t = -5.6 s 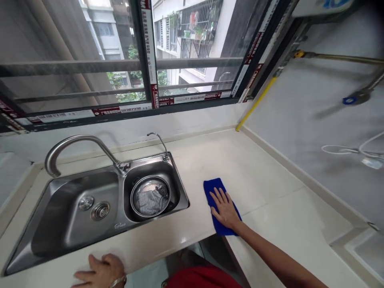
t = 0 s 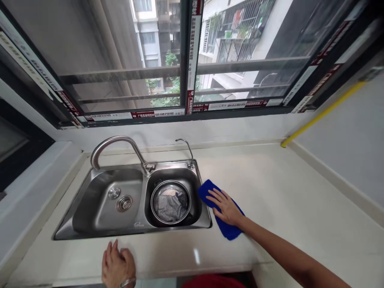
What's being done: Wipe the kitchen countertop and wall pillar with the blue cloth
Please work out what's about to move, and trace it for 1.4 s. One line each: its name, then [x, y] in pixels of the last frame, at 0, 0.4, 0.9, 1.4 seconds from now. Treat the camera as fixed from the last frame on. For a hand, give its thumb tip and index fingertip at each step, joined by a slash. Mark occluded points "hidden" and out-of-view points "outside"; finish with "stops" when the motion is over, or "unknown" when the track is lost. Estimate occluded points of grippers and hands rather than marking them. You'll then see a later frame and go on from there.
blue cloth: [221, 209] [207, 171] [205, 170] [223, 228]
right hand: [215, 208]/[206, 197] [201, 170]/[198, 163] [199, 171]/[196, 166] [218, 228]/[207, 221]

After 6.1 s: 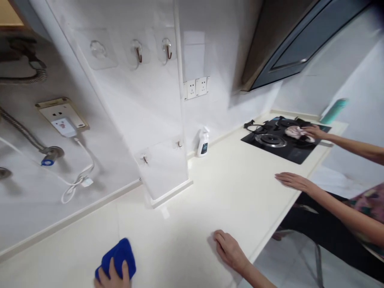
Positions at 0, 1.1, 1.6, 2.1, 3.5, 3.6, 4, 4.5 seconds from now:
blue cloth: [116, 262] [134, 249] [136, 218] [126, 211] [195, 223] [194, 214] [195, 196] [192, 196]
left hand: [127, 258]/[116, 254] [139, 253]/[128, 245] [141, 214]/[139, 206] [131, 209]/[129, 202] [205, 227]/[201, 212] [204, 219]/[200, 206] [202, 197]/[202, 190] [198, 196]/[198, 189]
right hand: [221, 245]/[214, 243] [226, 259]/[220, 247] unknown

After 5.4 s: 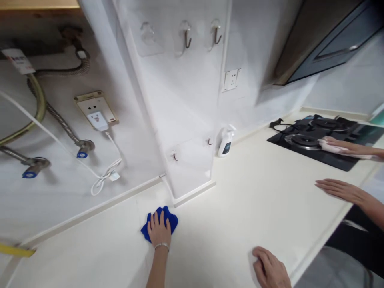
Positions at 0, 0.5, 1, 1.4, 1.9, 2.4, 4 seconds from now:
blue cloth: [160, 224] [157, 194] [156, 194] [174, 232] [210, 243] [207, 245] [242, 201]
left hand: [166, 220]/[162, 212] [164, 189]/[162, 185] [162, 190]/[162, 186] [181, 230]/[180, 218] [210, 250]/[204, 233] [158, 269]/[152, 256] [140, 258]/[127, 256]

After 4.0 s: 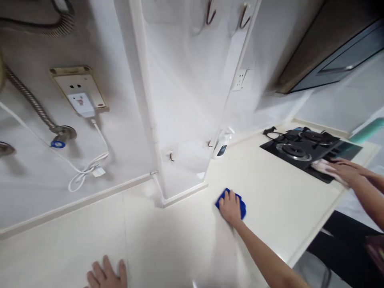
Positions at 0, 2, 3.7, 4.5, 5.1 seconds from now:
blue cloth: [231, 205] [189, 196] [219, 226] [191, 201] [170, 229]
right hand: [222, 200]/[226, 192] [185, 203]/[186, 193] [212, 226]/[208, 217] [186, 199]/[188, 191] [163, 247]/[156, 232]

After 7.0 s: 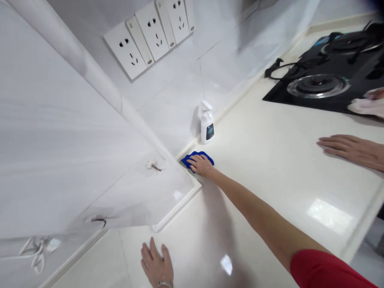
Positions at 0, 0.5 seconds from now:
blue cloth: [197, 161] [231, 203]
right hand: [191, 165]/[187, 160] [223, 210]/[216, 198]

